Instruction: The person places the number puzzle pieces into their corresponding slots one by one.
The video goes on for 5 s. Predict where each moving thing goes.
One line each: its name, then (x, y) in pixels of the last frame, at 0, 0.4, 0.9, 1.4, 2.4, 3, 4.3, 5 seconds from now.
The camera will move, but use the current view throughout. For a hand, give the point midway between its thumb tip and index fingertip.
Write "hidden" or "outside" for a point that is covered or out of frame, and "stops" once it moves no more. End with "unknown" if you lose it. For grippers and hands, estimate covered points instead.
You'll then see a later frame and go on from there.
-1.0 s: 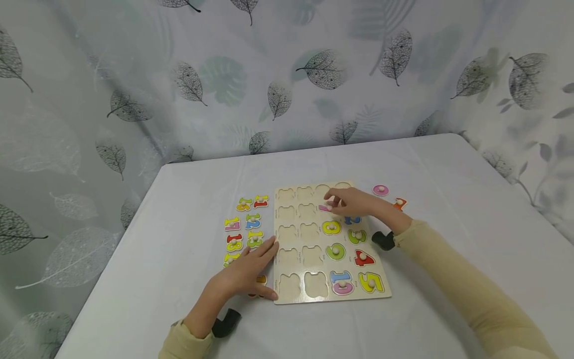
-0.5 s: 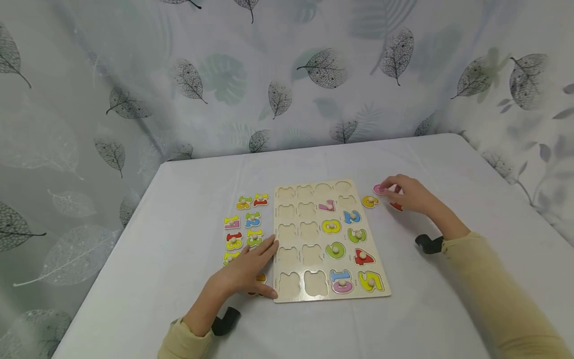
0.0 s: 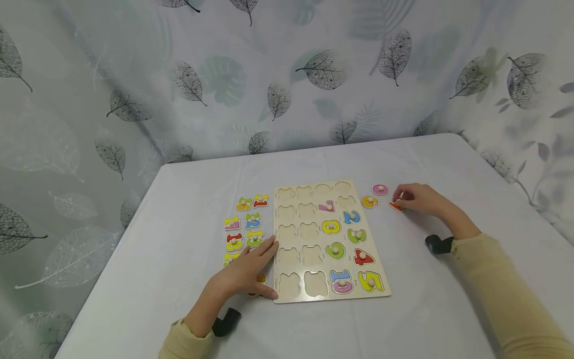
orange number 1 puzzle piece: (397, 204) (397, 204) (386, 197) (356, 195) (344, 202) stops
right hand: (398, 203) (398, 203) (390, 195) (361, 195) (347, 201) (347, 200) (370, 202) (369, 199)

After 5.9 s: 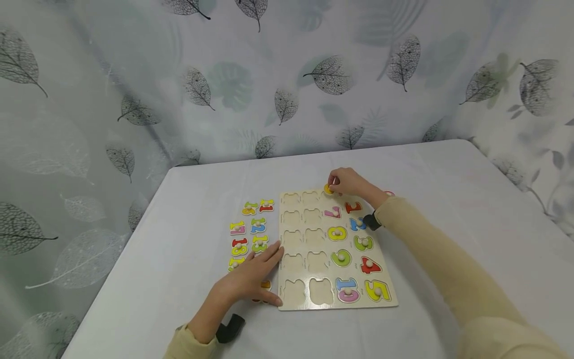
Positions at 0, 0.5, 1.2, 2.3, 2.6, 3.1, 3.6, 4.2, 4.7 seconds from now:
pink number 0 puzzle piece: (389, 193) (389, 193) (389, 193) (389, 193) (388, 195) (387, 195) (363, 186) (348, 192) (349, 193)
right hand: (333, 188) (330, 192) (331, 193) (390, 186) (390, 191) (389, 194) (365, 187) (350, 190) (351, 192)

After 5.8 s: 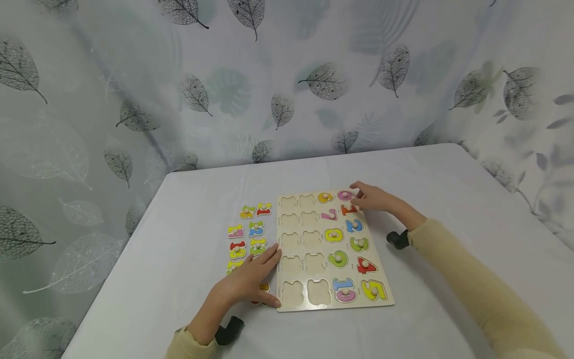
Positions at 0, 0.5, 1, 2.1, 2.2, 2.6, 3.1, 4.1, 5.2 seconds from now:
yellow and red number 15 puzzle piece: (264, 288) (264, 288) (264, 288) (259, 292) (259, 293) (259, 295) (301, 286) (318, 291) (316, 289)
right hand: (353, 196) (369, 234) (374, 255) unknown

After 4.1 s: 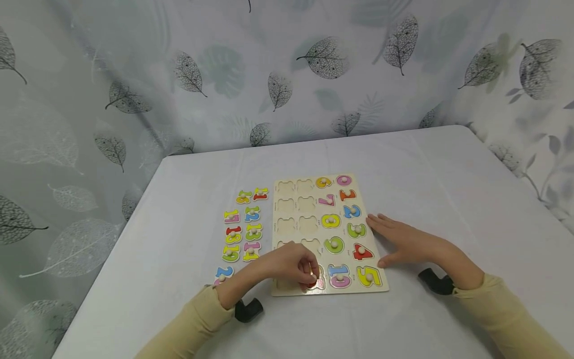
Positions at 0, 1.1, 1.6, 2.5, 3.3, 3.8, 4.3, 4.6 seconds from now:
blue and pink number 20 puzzle piece: (223, 275) (223, 279) (230, 277) (285, 277) stops
left hand: (318, 282) (228, 280) (232, 281) (287, 280) (291, 283) (285, 271) (233, 250) (233, 254)

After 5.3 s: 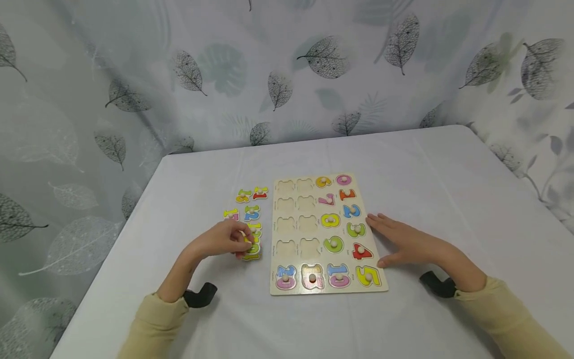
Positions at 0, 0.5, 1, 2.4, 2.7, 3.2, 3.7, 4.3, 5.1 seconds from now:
yellow and green number 19 puzzle piece: (249, 246) (284, 249) stops
pink and yellow number 14 puzzle piece: (251, 255) (251, 255) (251, 255) (251, 255) (252, 253) (251, 252) (252, 247) (282, 242) (307, 247)
left hand: (254, 248) (286, 252) (289, 252) (254, 246) (256, 251) (255, 254) (256, 249) (285, 245) (309, 248)

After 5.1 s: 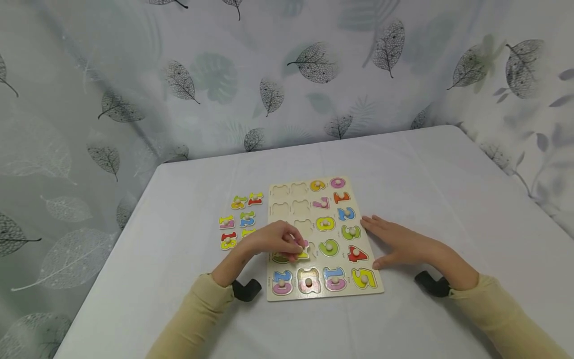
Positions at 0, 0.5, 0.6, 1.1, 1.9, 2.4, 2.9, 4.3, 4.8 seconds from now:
red and yellow number 18 puzzle piece: (228, 240) (228, 240) (228, 240) (228, 240) (228, 240) (228, 240) (228, 240) (227, 240) (244, 230)
left hand: (305, 252) (307, 252) (307, 252) (309, 252) (310, 254) (305, 246) (247, 222) (230, 240) (247, 231)

